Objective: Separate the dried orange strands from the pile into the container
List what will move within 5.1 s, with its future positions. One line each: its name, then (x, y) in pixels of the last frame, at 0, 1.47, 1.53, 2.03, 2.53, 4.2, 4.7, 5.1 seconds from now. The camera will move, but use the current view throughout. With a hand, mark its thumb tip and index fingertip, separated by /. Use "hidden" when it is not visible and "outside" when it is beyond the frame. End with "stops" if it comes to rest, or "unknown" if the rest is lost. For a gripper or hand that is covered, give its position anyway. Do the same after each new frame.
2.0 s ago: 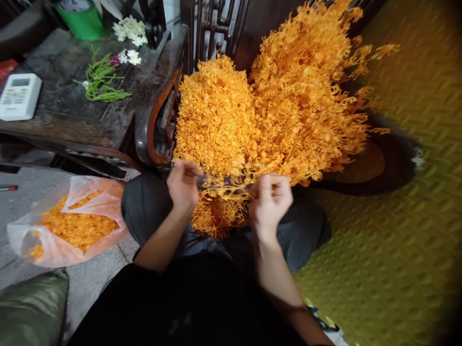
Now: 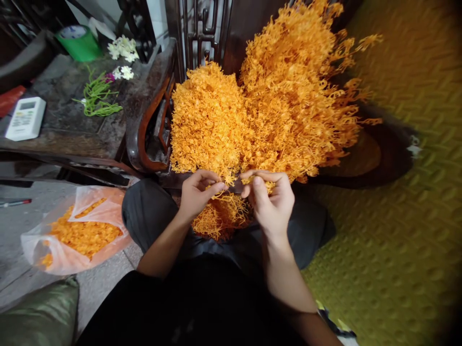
orange branching sprig: (225, 186) (212, 196) (215, 196) (220, 201) hidden hidden hidden hidden
orange branching sprig: hidden hidden hidden hidden hidden (230, 229) (197, 227) (190, 237)
left hand: (225, 185)/(220, 181) (227, 200)/(222, 203) (229, 201)/(226, 195) (223, 207)/(220, 167) (228, 213)/(223, 174) unknown
right hand: (256, 179)/(254, 181) (275, 167)/(270, 174) (257, 175)/(255, 176) (218, 202)/(218, 193) (270, 175)/(263, 179) (207, 224)/(221, 232) (210, 227)/(218, 235) (217, 217)/(215, 212)

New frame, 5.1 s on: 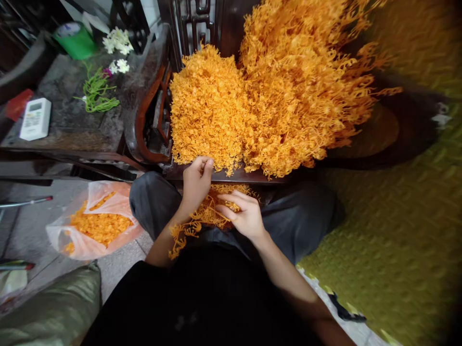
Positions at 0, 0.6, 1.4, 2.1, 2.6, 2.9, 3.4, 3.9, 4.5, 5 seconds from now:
orange branching sprig: (192, 223) (256, 192) (218, 179) (210, 183) (213, 180) (216, 179) (201, 181) (202, 177) (214, 195) (213, 196)
left hand: (212, 160)/(214, 165) (228, 198)/(241, 197) (227, 185)/(220, 198) (206, 161)/(204, 175) (221, 175)/(217, 185) (227, 176)/(222, 188) (209, 179)/(206, 186) (204, 176)/(206, 184) (212, 183)/(201, 198) (212, 191)/(200, 206)
right hand: (218, 204)/(216, 200) (230, 192)/(234, 203) (225, 181)/(221, 191) (220, 184)/(224, 195) (224, 179)/(228, 191) (236, 173)/(233, 182) (271, 138)/(265, 147) (210, 170)/(207, 168) (235, 155)/(227, 150) (248, 140)/(253, 148)

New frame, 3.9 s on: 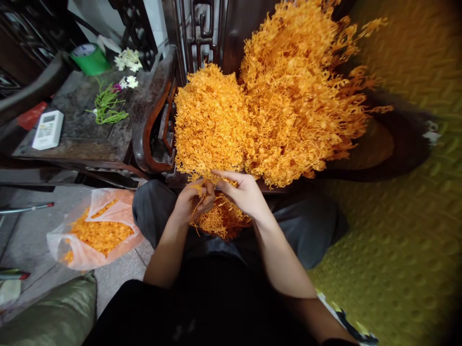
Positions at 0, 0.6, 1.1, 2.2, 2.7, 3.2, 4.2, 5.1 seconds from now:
orange branching sprig: (206, 187) (218, 205) (216, 206) (217, 217) (207, 232) (202, 234) (205, 224) hidden
left hand: (208, 187)/(210, 194) (216, 193)/(205, 208) (216, 201)/(203, 216) (222, 213)/(207, 225) (209, 233)/(214, 234) (199, 232)/(207, 231) (200, 217)/(206, 216) (219, 220)/(218, 208)
right hand: (214, 181)/(210, 179) (238, 167)/(230, 162) (250, 154)/(255, 160) (227, 194)/(221, 196) (209, 116)/(223, 135) (238, 16)/(239, 36) unknown

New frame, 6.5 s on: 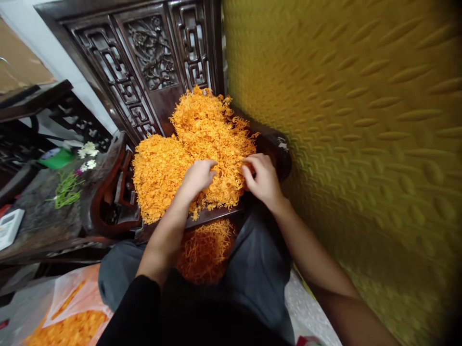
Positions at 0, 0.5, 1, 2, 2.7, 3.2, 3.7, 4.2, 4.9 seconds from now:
left hand: (216, 172)/(219, 164) (219, 148)/(223, 144) (216, 138)/(220, 134) (211, 133)/(212, 129) (208, 170)/(203, 162) (217, 158)/(216, 153) (230, 152)/(223, 156) (229, 131)/(222, 141) (228, 113)/(225, 127)
right hand: (244, 169)/(240, 165) (226, 180)/(222, 174) (219, 175)/(215, 170) (214, 172)/(212, 160) (224, 150)/(224, 147) (244, 141)/(246, 139) (226, 174)/(231, 155) (230, 176)/(234, 160) (233, 175)/(240, 159)

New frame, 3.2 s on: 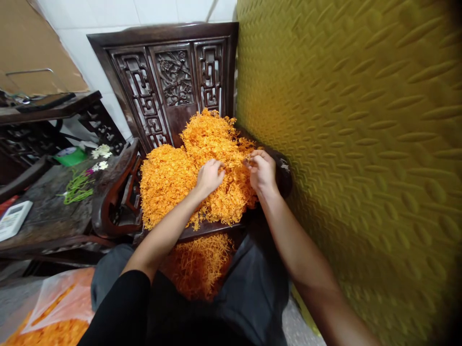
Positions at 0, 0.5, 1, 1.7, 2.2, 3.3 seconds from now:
large pile of orange sprigs: (219, 161) (219, 161) (219, 161) (219, 161) (228, 168) (221, 161)
left hand: (223, 171)/(223, 166) (236, 167)/(228, 170) (237, 148)/(229, 156) (238, 133)/(234, 144) (232, 186)/(219, 167) (213, 174)/(216, 172)
right hand: (251, 159)/(252, 157) (232, 187)/(238, 169) (234, 189)/(239, 175) (237, 188)/(245, 174) (242, 198)/(258, 182) (219, 189)/(216, 183)

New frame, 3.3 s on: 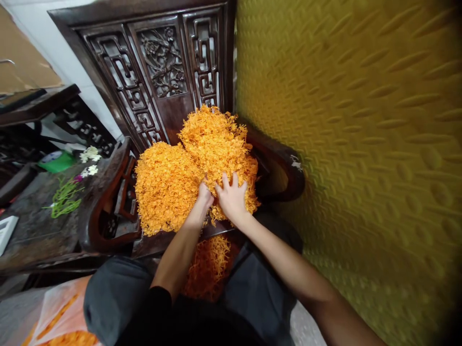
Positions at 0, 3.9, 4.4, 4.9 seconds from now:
large pile of orange sprigs: (221, 159) (242, 182) stops
left hand: (212, 174)/(216, 171) (223, 285)/(224, 283) (224, 285)/(224, 286) (242, 260)/(242, 258)

